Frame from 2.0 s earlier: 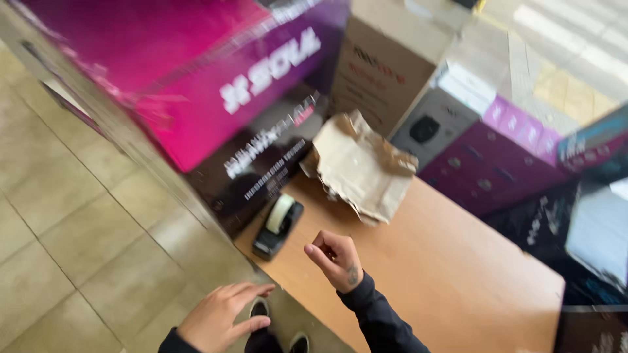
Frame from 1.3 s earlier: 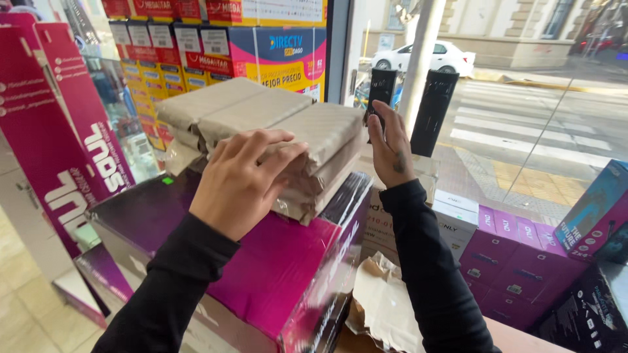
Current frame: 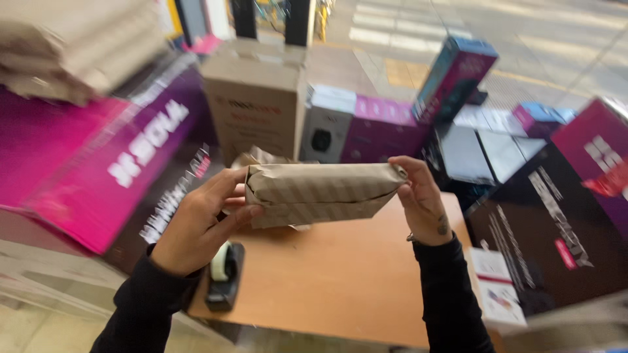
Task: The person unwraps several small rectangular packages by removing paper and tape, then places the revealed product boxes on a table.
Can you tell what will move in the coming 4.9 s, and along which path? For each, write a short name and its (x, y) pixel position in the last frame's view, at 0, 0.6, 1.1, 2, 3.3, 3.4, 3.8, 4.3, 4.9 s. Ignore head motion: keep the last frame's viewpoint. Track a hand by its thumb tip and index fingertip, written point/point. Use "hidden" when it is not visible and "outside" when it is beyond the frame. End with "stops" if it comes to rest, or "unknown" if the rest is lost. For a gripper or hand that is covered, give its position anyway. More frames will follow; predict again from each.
striped brown paper package wrapping: (322, 192) (360, 298) (366, 288) (360, 291) (354, 294) (356, 293) (361, 293) (378, 289) (365, 290)
small piece of clear tape: hidden hidden hidden hidden (435, 310) (450, 334) outside outside hidden
left hand: (257, 208)/(263, 170) (331, 286)/(324, 279) (370, 299)/(367, 272) (387, 308)/(376, 273) (392, 293)/(395, 292) (391, 292)/(396, 290) (387, 292)/(394, 289) (397, 280)/(402, 273) (338, 288)/(340, 273)
right hand: (404, 186)/(393, 162) (389, 291)/(394, 285) (385, 288)/(387, 280) (383, 289)/(387, 289) (438, 306)/(439, 309) (452, 332)/(454, 334) outside outside (371, 300)/(374, 292)

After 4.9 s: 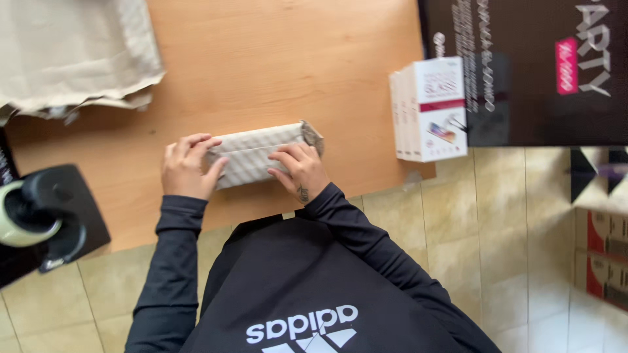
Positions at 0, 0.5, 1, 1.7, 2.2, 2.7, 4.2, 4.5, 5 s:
left hand: (224, 161)/(219, 143) (209, 162)/(211, 148) (217, 162)/(207, 157) (224, 168)/(217, 164) (225, 165)/(220, 155) (210, 168)/(212, 154) (185, 173)/(182, 155) (181, 173)/(182, 157) (177, 173)/(180, 172)
right hand: (269, 169)/(271, 157) (226, 169)/(221, 149) (230, 162)/(221, 153) (229, 163)/(224, 154) (232, 163)/(227, 154) (227, 164)/(229, 166) (189, 179)/(195, 168) (194, 172)/(200, 170) (193, 166)/(187, 160)

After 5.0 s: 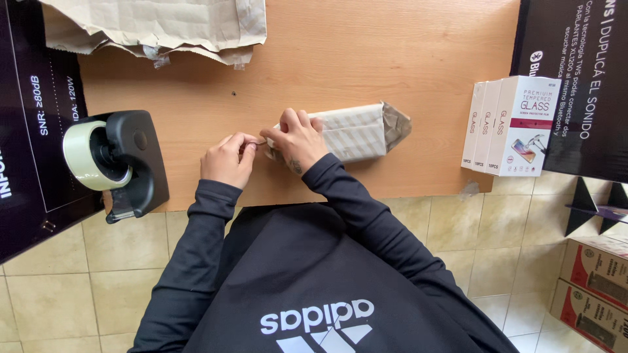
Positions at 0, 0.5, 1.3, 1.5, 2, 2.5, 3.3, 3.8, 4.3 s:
striped brown paper package wrapping: (334, 134) (330, 135) (345, 133) (345, 133) (345, 133) (345, 133) (347, 135) (329, 139) (315, 145)
small piece of clear tape: hidden (257, 145) (328, 158) (371, 196) (464, 191) (482, 192) hidden hidden hidden
left hand: (252, 147)/(254, 146) (250, 141)/(257, 144) (328, 155)/(326, 142) (359, 200)/(362, 188) (405, 221)/(413, 207) (391, 213)/(396, 197) (321, 149)/(321, 136) (327, 143)/(327, 125) (318, 141)/(321, 126)
right hand: (270, 143)/(267, 135) (265, 138)/(275, 140) (331, 157)/(331, 150) (376, 191)/(374, 190) (467, 194)/(469, 194) (468, 200)/(476, 191) (384, 161)/(389, 149) (334, 150)/(354, 137) (337, 149)/(340, 129)

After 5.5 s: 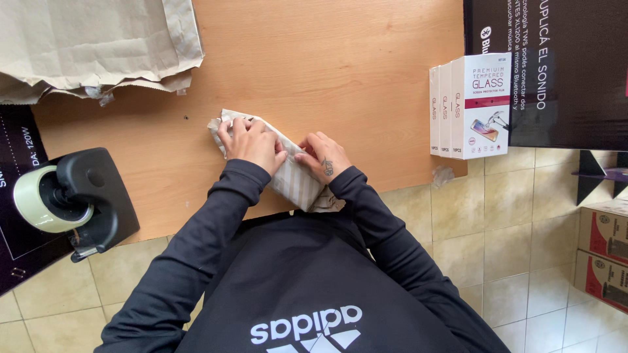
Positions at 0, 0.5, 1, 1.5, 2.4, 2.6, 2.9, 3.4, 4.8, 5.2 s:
striped brown paper package wrapping: (278, 162) (279, 160) (281, 164) (279, 164) (272, 146) (267, 141) (268, 141) (277, 150) (293, 143) (286, 150)
white tempered glass box: hidden hidden hidden hidden (286, 152) (286, 149) (286, 142) (319, 135) (392, 124) (421, 145)
left hand: (280, 150)/(273, 154) (290, 153)/(281, 148) (288, 164)/(276, 147) (286, 164)/(279, 147) (252, 211)/(244, 182) (266, 185)/(251, 168) (278, 202)/(259, 150) (257, 206)/(255, 144) (249, 193)/(238, 125) (242, 191)/(237, 127)
right hand: (295, 156)/(302, 148) (295, 156)/(303, 148) (293, 159)/(301, 151) (295, 158)/(302, 151) (317, 145)/(326, 141) (317, 145)/(334, 131) (270, 175)/(303, 129) (320, 163)/(329, 119) (397, 150)/(394, 137) (397, 165)/(403, 136)

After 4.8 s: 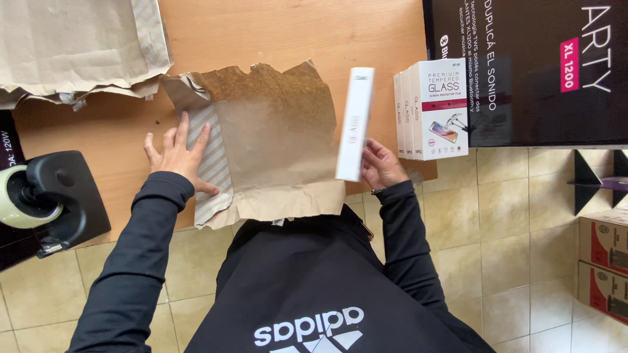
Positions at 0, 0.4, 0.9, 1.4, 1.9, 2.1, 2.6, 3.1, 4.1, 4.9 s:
striped brown paper package wrapping: (265, 145) (259, 152) (258, 133) (258, 133) (258, 133) (258, 133) (258, 133) (266, 147) outside outside
white tempered glass box: (354, 125) (382, 144) (374, 187) (460, 116) (458, 109) (460, 106) (456, 88) stops
left hand: (218, 192)/(207, 127) (212, 191)/(206, 129) (331, 129)/(337, 158) (422, 79)/(420, 73) (425, 76)/(416, 57) (426, 73)/(420, 53) (348, 89)/(346, 67) (201, 165)/(177, 157) outside outside
right hand: (360, 149)/(360, 138) (360, 164)/(366, 136) (382, 170)/(408, 178) (473, 176)/(486, 162) (464, 157)/(477, 152) (466, 155)/(486, 155) (428, 165)/(430, 161) (328, 122)/(336, 111) outside outside

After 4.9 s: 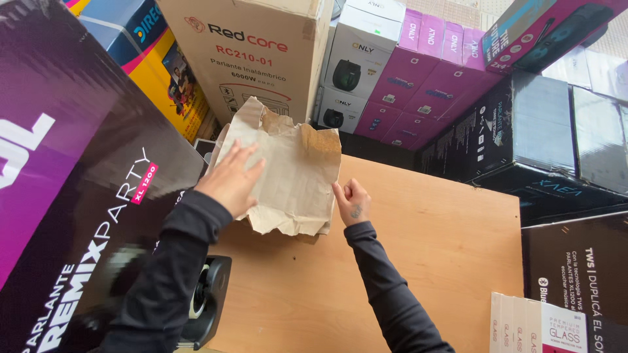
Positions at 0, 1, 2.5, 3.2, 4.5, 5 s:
striped brown paper package wrapping: (283, 172) (266, 167) stops
brown paper-wrapped package: hidden hidden hidden outside (355, 295) (353, 295)
left hand: (255, 201)/(265, 161) outside unknown
right hand: (333, 183)/(348, 196) outside unknown

